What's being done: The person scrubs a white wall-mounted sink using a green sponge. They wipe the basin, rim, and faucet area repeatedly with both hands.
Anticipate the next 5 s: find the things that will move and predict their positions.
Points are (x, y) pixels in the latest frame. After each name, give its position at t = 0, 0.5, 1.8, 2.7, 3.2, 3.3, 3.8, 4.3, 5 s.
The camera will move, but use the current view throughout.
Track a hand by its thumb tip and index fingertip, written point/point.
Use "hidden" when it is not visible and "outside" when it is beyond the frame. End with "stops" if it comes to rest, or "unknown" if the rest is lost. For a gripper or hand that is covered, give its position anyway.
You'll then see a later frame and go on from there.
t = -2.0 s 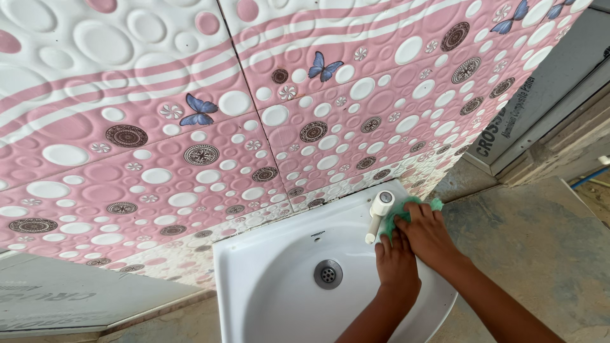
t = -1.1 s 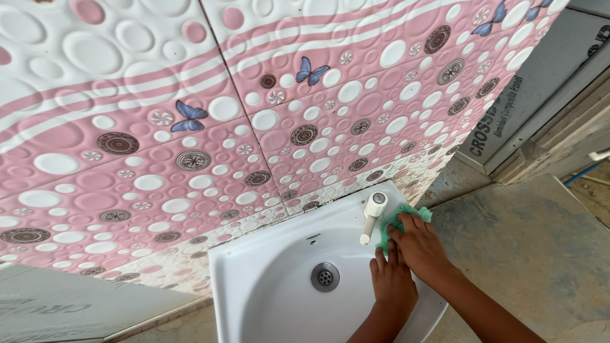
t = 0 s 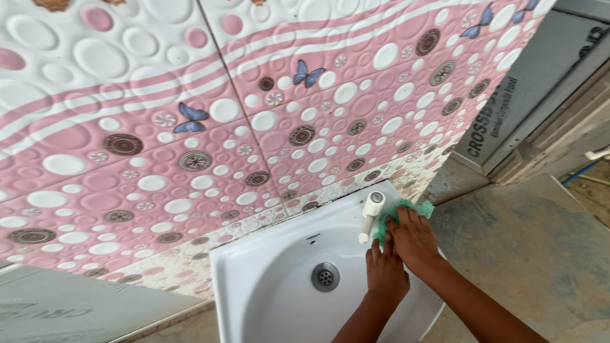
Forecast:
green sponge: (398, 213) (405, 238) (357, 297) (287, 307) (283, 265) (290, 256) (295, 238) (256, 277) (289, 243)
left hand: (401, 274)/(394, 237) (406, 290)/(405, 269) (356, 327)/(353, 323) (295, 329)/(293, 309) (284, 296)/(286, 271) (290, 287)/(293, 262) (295, 265)/(301, 242) (262, 300)/(262, 281) (289, 263)/(291, 247)
right hand: (395, 234)/(390, 218) (400, 265)/(391, 244) (364, 297)/(361, 296) (294, 324)/(285, 315) (291, 274)/(295, 267) (298, 262)/(302, 255) (307, 246)/(311, 242) (263, 278)/(269, 276) (297, 244)/(308, 252)

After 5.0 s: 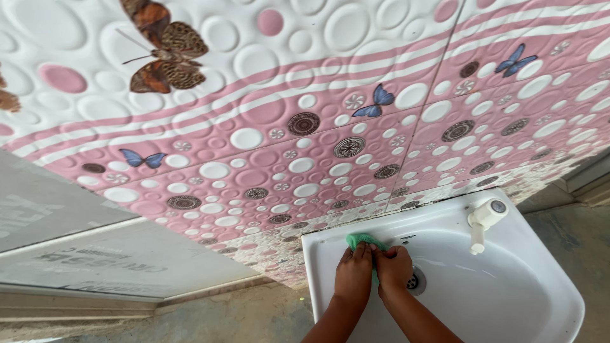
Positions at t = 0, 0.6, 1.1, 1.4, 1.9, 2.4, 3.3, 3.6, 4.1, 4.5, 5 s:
green sponge: (364, 243) (376, 233) (334, 270) (338, 265) (364, 234) (369, 230) (338, 260) (354, 238) (371, 232) (355, 240) (327, 270)
left hand: (364, 263)/(367, 247) (374, 249)/(378, 237) (338, 293)/(337, 281) (343, 286)/(342, 272) (369, 255)/(369, 240) (367, 248)/(371, 247) (338, 283)/(342, 282) (355, 263)/(359, 259) (369, 253)/(373, 252) (355, 263)/(359, 262) (329, 298)/(332, 295)
right hand: (373, 245)/(384, 255) (383, 233)/(391, 237) (343, 268)/(349, 268) (345, 264)/(348, 267) (374, 237)/(377, 240) (377, 234)/(381, 237) (347, 260)/(349, 263) (363, 239)/(367, 241) (379, 235)/(383, 239) (363, 242)/(369, 242) (336, 274)/(342, 275)

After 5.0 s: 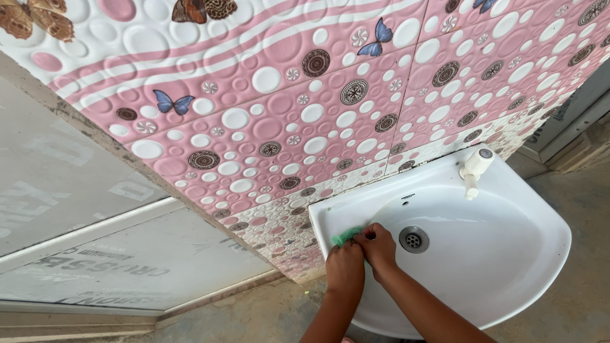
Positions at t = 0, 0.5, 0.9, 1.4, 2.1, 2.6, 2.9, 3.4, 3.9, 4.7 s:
green sponge: (347, 235) (357, 221) (378, 201) (387, 194) (351, 227) (352, 232) (367, 212) (373, 201) (364, 212) (348, 234)
left hand: (351, 260)/(354, 257) (362, 244)/(363, 235) (384, 220)/(384, 214) (389, 215)/(393, 213) (355, 249)/(359, 247) (359, 253)/(360, 250) (374, 231)/(374, 224) (381, 220)/(381, 214) (370, 232)/(371, 225) (356, 255)/(358, 249)
right hand: (356, 238)/(361, 238) (365, 222)/(369, 222) (387, 202)/(391, 202) (396, 195)/(400, 198) (360, 229)/(364, 229) (360, 232)/(363, 233) (375, 211)/(379, 212) (384, 200)/(387, 202) (372, 212)/(376, 214) (355, 234)/(359, 235)

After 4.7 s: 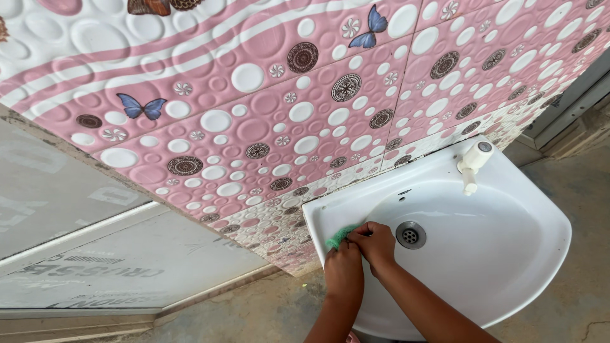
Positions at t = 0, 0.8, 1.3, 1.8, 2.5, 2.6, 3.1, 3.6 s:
green sponge: (342, 235) (367, 200) (359, 214) (332, 250) (326, 217) (326, 215) (328, 233) (325, 232)
left hand: (351, 257)/(352, 251) (374, 221)/(374, 210) (364, 237)/(368, 235) (344, 280)/(340, 257) (330, 241)/(327, 226) (329, 242)/(327, 226) (331, 257)/(330, 241) (331, 250)/(331, 235)
right hand: (349, 236)/(354, 237) (377, 200)/(382, 202) (369, 214)/(374, 215) (344, 255)/(340, 248) (330, 228)/(328, 225) (331, 227)/(330, 224) (341, 242)/(331, 236) (341, 235)/(328, 228)

